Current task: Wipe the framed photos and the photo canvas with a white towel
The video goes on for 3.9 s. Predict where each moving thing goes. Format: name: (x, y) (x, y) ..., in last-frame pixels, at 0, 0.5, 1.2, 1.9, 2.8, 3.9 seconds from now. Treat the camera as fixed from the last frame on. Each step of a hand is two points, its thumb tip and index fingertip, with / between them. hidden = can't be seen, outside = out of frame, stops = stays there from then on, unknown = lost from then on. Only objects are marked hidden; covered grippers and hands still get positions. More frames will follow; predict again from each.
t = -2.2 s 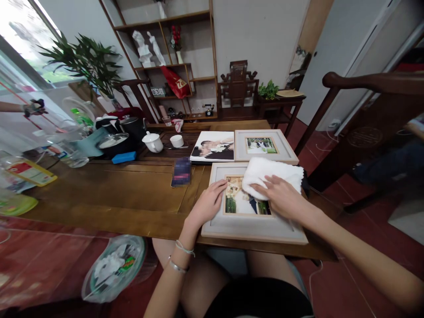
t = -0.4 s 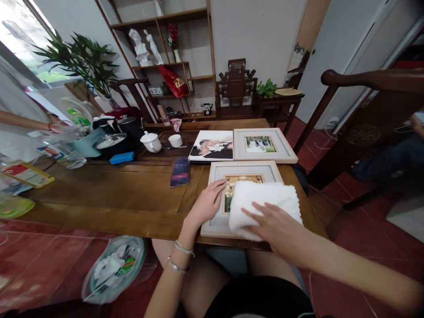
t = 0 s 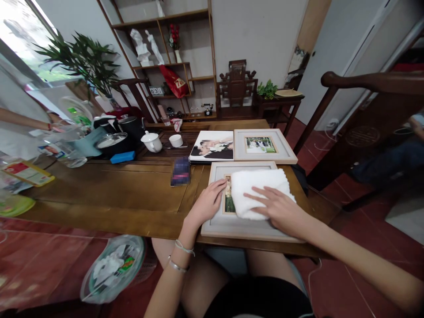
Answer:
white towel: (261, 190) (253, 196) (260, 170) (257, 175) (245, 172) (263, 209)
left hand: (223, 192)/(231, 184) (223, 192)/(231, 185) (222, 192)/(231, 185) (223, 192)/(231, 185) (215, 190)/(223, 184) (228, 195)/(233, 187)
right hand: (272, 212)/(248, 211) (261, 220)/(234, 214) (261, 191)/(241, 186) (261, 195)/(239, 188) (237, 189)/(225, 183) (275, 235)/(246, 234)

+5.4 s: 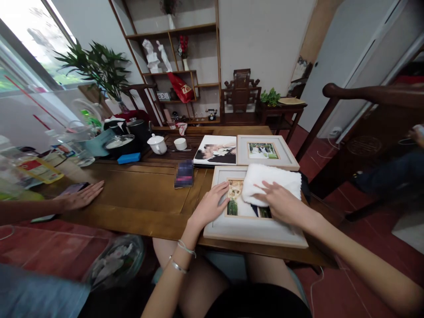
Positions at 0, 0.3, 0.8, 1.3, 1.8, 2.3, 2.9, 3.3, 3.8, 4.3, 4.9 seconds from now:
white towel: (272, 184) (272, 218) (274, 177) (270, 191) (273, 209) (271, 167) (278, 203) (266, 189) (256, 180) (233, 169) (251, 198)
right hand: (275, 204)/(251, 197) (295, 243)/(256, 238) (278, 196)/(254, 189) (286, 212)/(256, 204) (283, 232)/(251, 225) (277, 186)/(255, 180) (292, 221)/(266, 223) (271, 211)/(247, 206) (273, 193)/(250, 194) (241, 183)/(227, 183) (242, 218)/(231, 212)

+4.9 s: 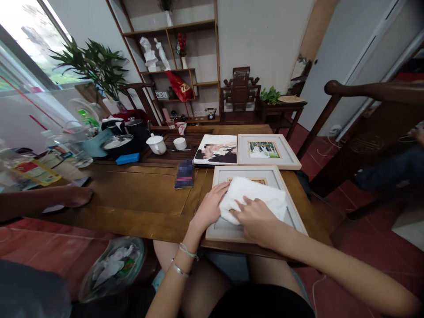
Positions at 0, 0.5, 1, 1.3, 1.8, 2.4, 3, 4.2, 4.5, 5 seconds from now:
white towel: (254, 199) (298, 211) (275, 182) (267, 208) (273, 185) (262, 165) (260, 208) (270, 173) (262, 224) (247, 169)
right hand: (245, 220)/(233, 213) (308, 232)/(286, 237) (278, 205)/(256, 198) (284, 234)/(252, 228) (279, 203)/(256, 199) (272, 183)/(250, 179) (273, 228)/(247, 224) (272, 190)/(252, 185) (269, 248)/(239, 240) (249, 185)/(233, 177)

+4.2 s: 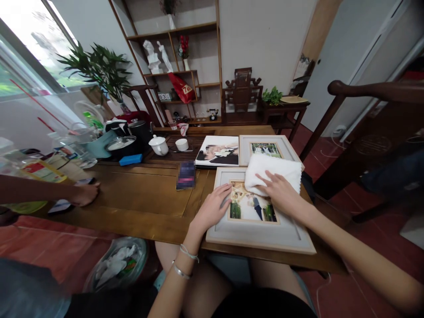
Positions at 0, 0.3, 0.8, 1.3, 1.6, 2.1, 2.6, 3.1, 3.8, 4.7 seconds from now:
white towel: (273, 175) (264, 227) (249, 170) (274, 175) (270, 189) (256, 220) (287, 193) (276, 218) (272, 184) (270, 190)
right hand: (275, 192)/(254, 186) (272, 251)/(240, 242) (251, 186)/(235, 179) (274, 190)/(254, 183) (264, 207)/(246, 199) (242, 246)/(232, 240) (285, 209)/(265, 206) (279, 242)/(252, 232) (281, 205)/(255, 197) (278, 214)/(252, 205)

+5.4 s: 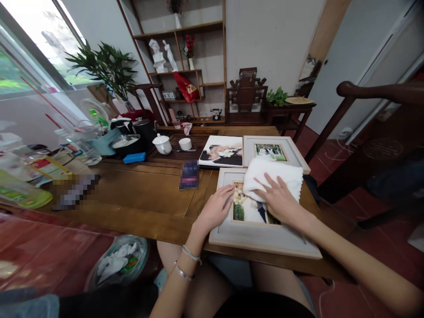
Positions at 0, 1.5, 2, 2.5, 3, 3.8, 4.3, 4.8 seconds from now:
white towel: (273, 178) (283, 184) (278, 236) (272, 174) (248, 217) (281, 222) (288, 224) (288, 225)
framed wedding photo with golden backdrop: (256, 204) (256, 204) (256, 204) (256, 204) (256, 204) (246, 211) (177, 183) (259, 135)
left hand: (233, 199)/(239, 190) (233, 199)/(239, 191) (233, 199)/(239, 191) (233, 200)/(239, 190) (214, 188)/(210, 179) (216, 204)/(208, 191) (134, 204)/(125, 192) (225, 131)/(224, 131)
right hand: (273, 202)/(251, 191) (290, 208)/(265, 198) (287, 273)/(251, 252) (267, 193)/(249, 179) (263, 242)/(231, 237) (314, 246)/(294, 253) (303, 265)/(290, 255) (295, 153)/(294, 147)

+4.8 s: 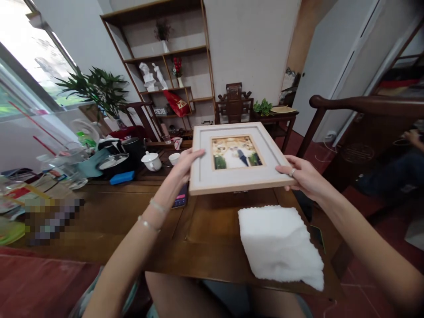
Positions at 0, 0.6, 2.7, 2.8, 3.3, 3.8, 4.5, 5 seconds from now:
white towel: (278, 242) (278, 242) (278, 242) (278, 242) (271, 238) (286, 226) (287, 214) (256, 219)
framed wedding photo with golden backdrop: (237, 153) (256, 157) stops
white wedding portrait canvas: (210, 165) (210, 165) (208, 163) (209, 164) (183, 163) (199, 219) (232, 237) (235, 234)
left hand: (205, 150)/(206, 149) (236, 156)/(233, 153) (197, 170)/(191, 171) (195, 165)/(195, 167) (149, 171)/(152, 170) (156, 201)/(163, 201) (203, 201)/(204, 206) (211, 201)/(208, 201)
right hand: (272, 168)/(271, 160) (285, 164)/(287, 166) (282, 250)/(271, 229) (281, 249)/(271, 228) (275, 265)/(269, 232) (283, 253)/(273, 236) (295, 239)/(292, 225) (239, 242)/(239, 220)

